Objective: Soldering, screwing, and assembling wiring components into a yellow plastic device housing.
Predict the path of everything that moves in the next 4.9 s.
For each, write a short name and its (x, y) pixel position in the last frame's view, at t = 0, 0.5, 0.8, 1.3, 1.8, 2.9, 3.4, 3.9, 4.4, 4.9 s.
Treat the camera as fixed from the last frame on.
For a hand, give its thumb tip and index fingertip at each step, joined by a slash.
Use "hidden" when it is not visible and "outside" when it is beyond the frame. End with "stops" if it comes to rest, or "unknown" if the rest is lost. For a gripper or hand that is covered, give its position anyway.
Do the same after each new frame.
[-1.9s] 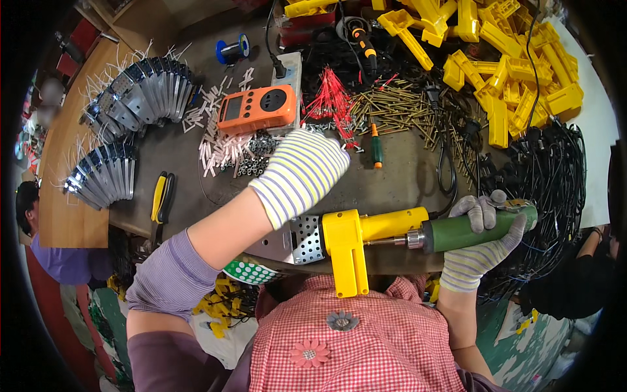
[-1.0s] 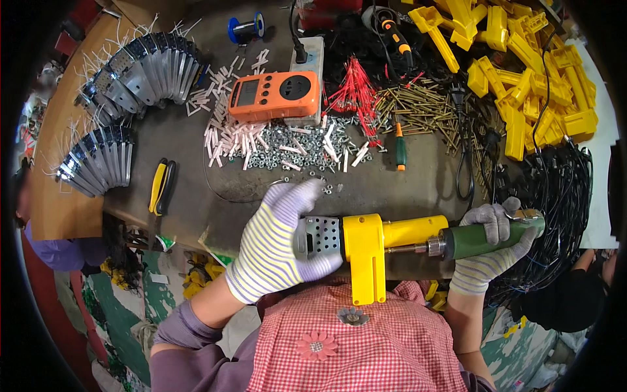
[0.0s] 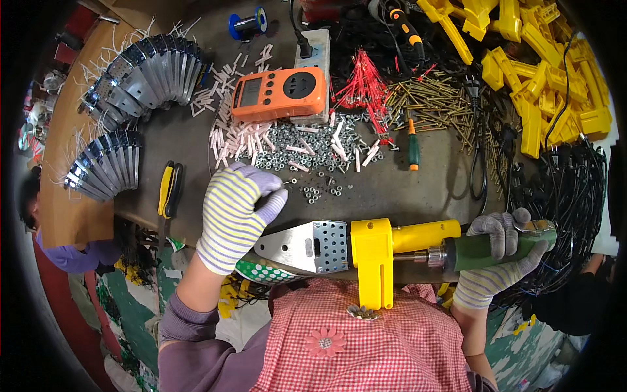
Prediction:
green electric screwdriver: (485, 250) (484, 251) (484, 250) (484, 251) (486, 252) (506, 225) (495, 222) (499, 219) (491, 217) (486, 215)
left hand: (284, 195)/(278, 187) (309, 203)/(304, 200) (341, 268)/(331, 261) (345, 271)/(337, 261) (344, 272)/(343, 257) (303, 198)/(296, 194) (330, 243)/(321, 234) (333, 244)/(325, 234) (340, 247)/(332, 235) (345, 249)/(341, 231)
right hand: (549, 240)/(528, 214) (544, 244)/(525, 221) (545, 238)/(524, 219) (546, 239)/(524, 229) (548, 238)/(525, 230) (565, 220)/(549, 196) (559, 211)/(540, 194) (561, 206)/(541, 185) (557, 200)/(535, 187) (553, 196)/(531, 186)

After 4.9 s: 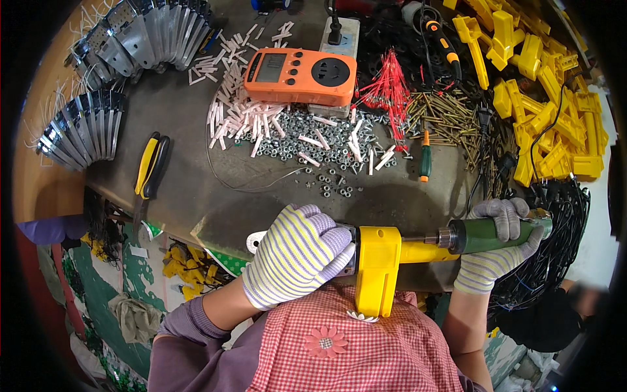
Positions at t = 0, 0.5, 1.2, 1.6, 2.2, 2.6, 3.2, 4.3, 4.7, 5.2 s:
green electric screwdriver: (486, 234) (486, 236) (488, 236) (485, 237) (493, 231) (522, 177) stops
yellow pipe welder with metal plate and cord: (377, 252) (376, 251) (376, 251) (376, 251) (374, 254) (378, 254) (358, 253) (282, 203) stops
left hand: (348, 252)/(344, 233) (344, 250)/(341, 234) (346, 254)/(347, 230) (338, 246)/(343, 231) (336, 242)/(338, 231) (336, 240)/(341, 225) (302, 265)/(302, 221) (228, 267)/(218, 260) (253, 272)/(247, 268) (254, 274)/(248, 270)
right hand: (545, 226)/(528, 214) (546, 229)/(527, 216) (546, 229)/(529, 219) (540, 232)/(525, 218) (538, 220)/(518, 200) (516, 165)/(543, 148) (492, 115)/(506, 106) (296, 109)/(272, 81) (251, 277)/(245, 265) (259, 277)/(258, 265)

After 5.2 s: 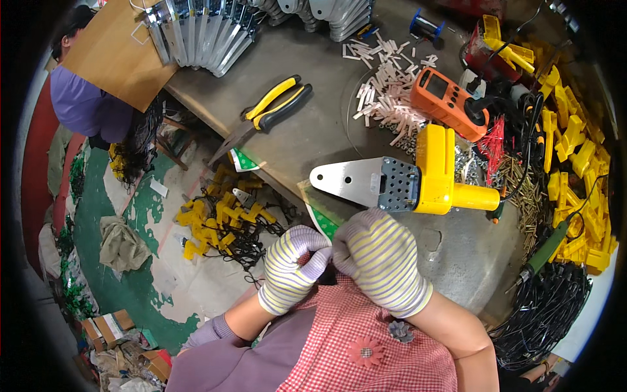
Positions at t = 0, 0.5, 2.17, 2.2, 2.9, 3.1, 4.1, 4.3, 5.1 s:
metal heating plate with white wires: hidden hidden hidden hidden hidden hidden (372, 136) (413, 249) (441, 259)
black plastic spacer ring: hidden hidden hidden hidden (534, 212) (517, 249) (482, 268) (481, 267) (452, 270)
left hand: (327, 251)/(324, 245) (328, 254)/(324, 246) (197, 193)/(196, 161) (186, 193)/(187, 166) (264, 139)/(265, 129) (228, 176)/(226, 165) (329, 163)/(336, 123) (379, 267)/(416, 227) (426, 295)/(468, 235)
right hand: (338, 255)/(343, 243) (341, 257)/(345, 242) (393, 379)/(356, 308) (411, 307)/(394, 246) (528, 209)/(534, 208) (506, 250)/(520, 240) (464, 281)/(488, 266) (465, 282)/(491, 259) (441, 292)/(475, 247)

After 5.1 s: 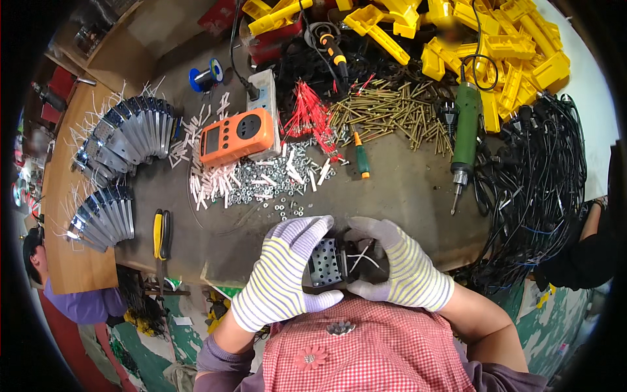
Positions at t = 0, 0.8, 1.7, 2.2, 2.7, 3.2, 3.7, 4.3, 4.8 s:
metal heating plate with white wires: (318, 263) (300, 267) (311, 269) stops
yellow plastic handle housing: hidden hidden (318, 196) (321, 207) (330, 206) (336, 202) (340, 204) (335, 211) (381, 245)
left hand: (341, 294)/(333, 221) (353, 282)/(341, 226) (298, 235)/(291, 203) (290, 250)/(281, 213) (307, 250)/(281, 187) (313, 245)/(291, 183) (309, 249)/(276, 200) (304, 257)/(260, 213) (340, 290)/(327, 202)
right hand: (354, 282)/(353, 223) (367, 177)/(375, 151) (398, 147)/(393, 120) (384, 133)/(382, 129) (379, 191)/(375, 177) (359, 231)/(365, 218) (364, 201)/(379, 148) (350, 224)/(358, 199) (408, 263)/(395, 250)

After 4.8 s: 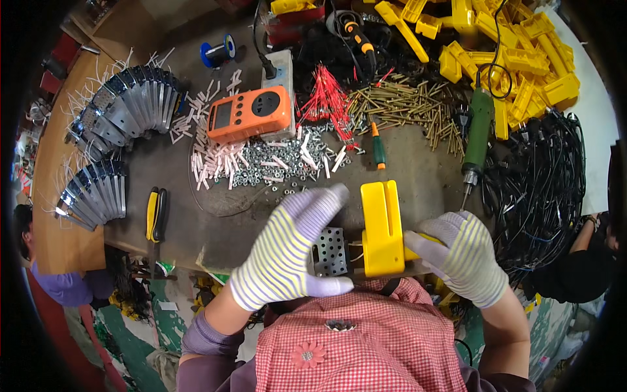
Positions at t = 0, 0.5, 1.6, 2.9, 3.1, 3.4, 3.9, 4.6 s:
green electric screwdriver: (477, 134) (477, 134) (477, 134) (471, 196) (469, 196) stops
metal heating plate with white wires: (323, 252) (321, 256) (325, 247) (315, 253) (321, 255) (319, 256) (298, 256) (312, 255)
yellow plastic handle housing: (386, 238) (373, 227) (354, 228) (351, 235) (355, 233) (358, 232) stops
left hand: (350, 282)/(345, 189) (347, 270)/(344, 198) (355, 272)/(356, 181) (354, 273)/(356, 185) (355, 272)/(362, 187) (354, 273)/(351, 183) (273, 190)/(266, 186) (326, 251)/(319, 237)
right hand: (417, 257)/(406, 243) (410, 243)/(396, 228) (381, 253)/(380, 216) (520, 173)/(495, 159) (522, 174)/(498, 158) (519, 174)/(494, 162) (521, 180)/(495, 158) (523, 180)/(500, 169)

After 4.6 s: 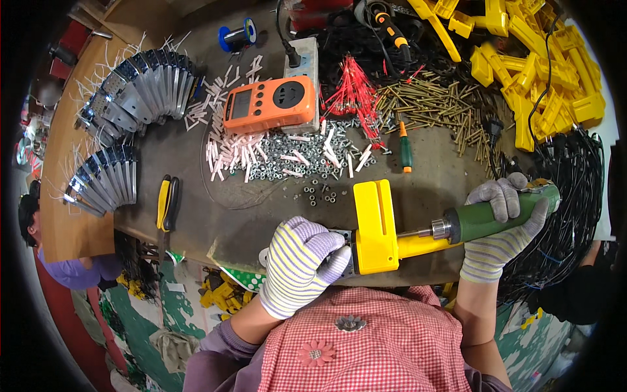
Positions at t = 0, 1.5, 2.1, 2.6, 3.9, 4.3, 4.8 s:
green electric screwdriver: (493, 216) (497, 212) (498, 244) (490, 245) stops
metal heating plate with white wires: (328, 254) (326, 261) (317, 249) (318, 245) (315, 246) (316, 255) (316, 255)
yellow and black pliers: (167, 210) (167, 210) (167, 210) (167, 210) (167, 210) (162, 202) (264, 283)
left hand: (344, 252)/(339, 239) (342, 247)/(342, 235) (301, 200)/(303, 195) (344, 271)/(336, 268) (345, 275)/(346, 264) (169, 203)/(156, 198) (313, 284)/(221, 191)
right hand: (548, 201)/(527, 186) (553, 211)/(531, 175) (547, 238)/(526, 212) (547, 236)/(523, 217) (545, 236)/(524, 208) (546, 237)/(526, 195) (545, 236)/(523, 207)

